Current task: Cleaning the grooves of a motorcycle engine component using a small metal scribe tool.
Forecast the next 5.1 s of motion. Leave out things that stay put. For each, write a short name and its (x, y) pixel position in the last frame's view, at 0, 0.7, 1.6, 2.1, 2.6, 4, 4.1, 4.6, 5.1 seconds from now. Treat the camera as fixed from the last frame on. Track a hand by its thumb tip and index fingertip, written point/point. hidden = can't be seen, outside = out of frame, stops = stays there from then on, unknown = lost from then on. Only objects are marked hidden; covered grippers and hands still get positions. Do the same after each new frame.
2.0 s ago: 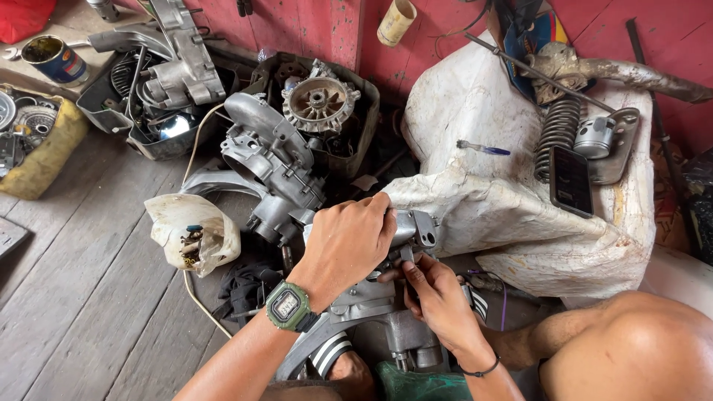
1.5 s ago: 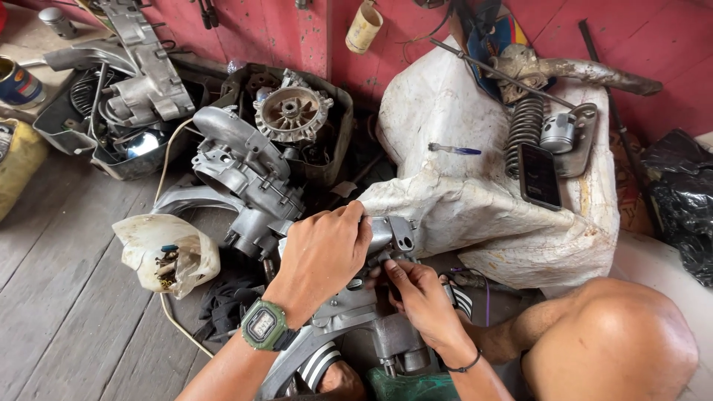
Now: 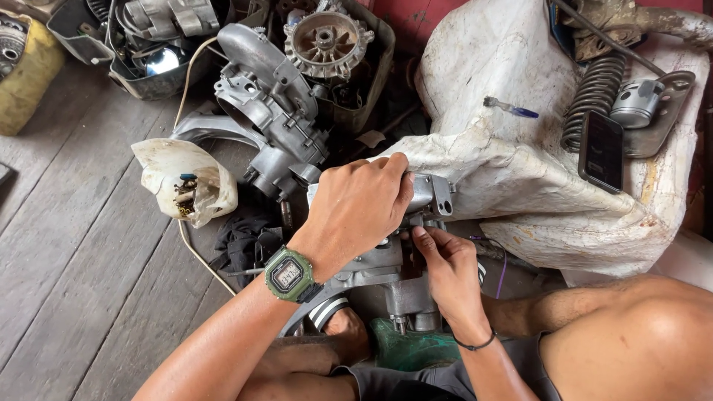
right hand: (417, 227)/(404, 242) (417, 226)/(414, 250) (428, 224)/(424, 245) (421, 221)/(409, 239) (430, 224)/(417, 240) (428, 225)/(416, 238) (428, 225)/(416, 240) (425, 225)/(410, 240) (428, 224)/(407, 239)

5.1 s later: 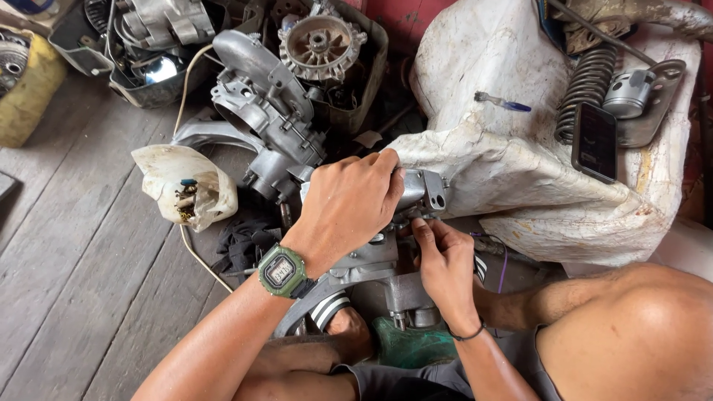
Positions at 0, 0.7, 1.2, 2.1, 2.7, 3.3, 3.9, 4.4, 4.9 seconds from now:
left hand: (396, 170)/(385, 176) (398, 171)/(385, 178) (397, 170)/(385, 178) (396, 170)/(385, 175) (392, 160)/(378, 169) stops
right hand: (422, 220)/(402, 235) (417, 223)/(401, 240) (415, 221)/(399, 238) (414, 222)/(412, 238) (421, 216)/(420, 230) (418, 216)/(414, 231) (420, 213)/(413, 230) (429, 211)/(420, 229) (421, 212)/(415, 231)

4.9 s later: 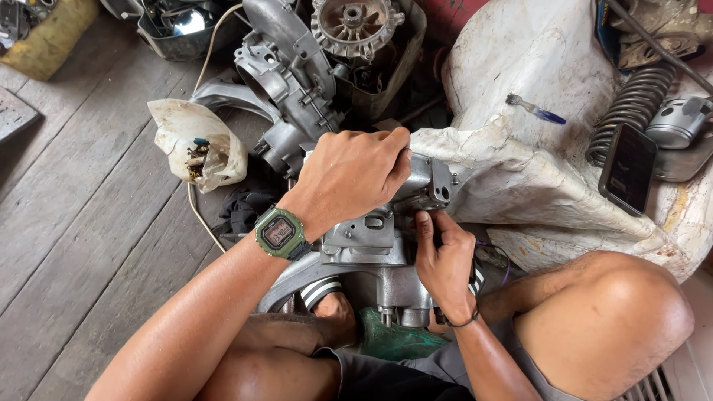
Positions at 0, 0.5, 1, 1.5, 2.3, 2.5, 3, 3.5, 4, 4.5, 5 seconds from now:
right hand: (426, 212)/(416, 230) (431, 211)/(418, 228) (433, 210)/(420, 228) (441, 213)/(430, 229) (424, 211)/(427, 237) (414, 217)/(417, 243) (415, 214)/(421, 244) (418, 215)/(413, 240) (420, 211)/(424, 243) (420, 215)/(421, 239) (420, 214)/(409, 230)

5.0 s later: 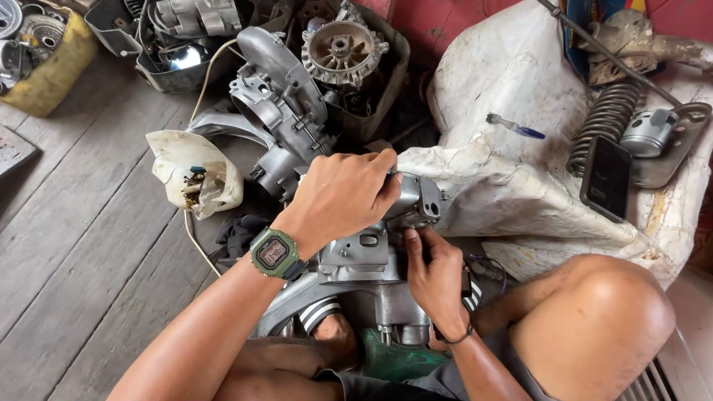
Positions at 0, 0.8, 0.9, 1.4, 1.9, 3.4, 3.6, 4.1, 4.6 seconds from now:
small metal scribe tool: hidden hidden (432, 231) (447, 243) (439, 245) (434, 255) (436, 249) stops
right hand: (415, 232)/(406, 248) (433, 232)/(419, 245) (449, 236)/(432, 253) (430, 226)/(434, 226) (422, 227)/(427, 232) (422, 240)/(424, 244) (424, 232)/(428, 236) (417, 234)/(417, 237) (417, 232)/(421, 238)

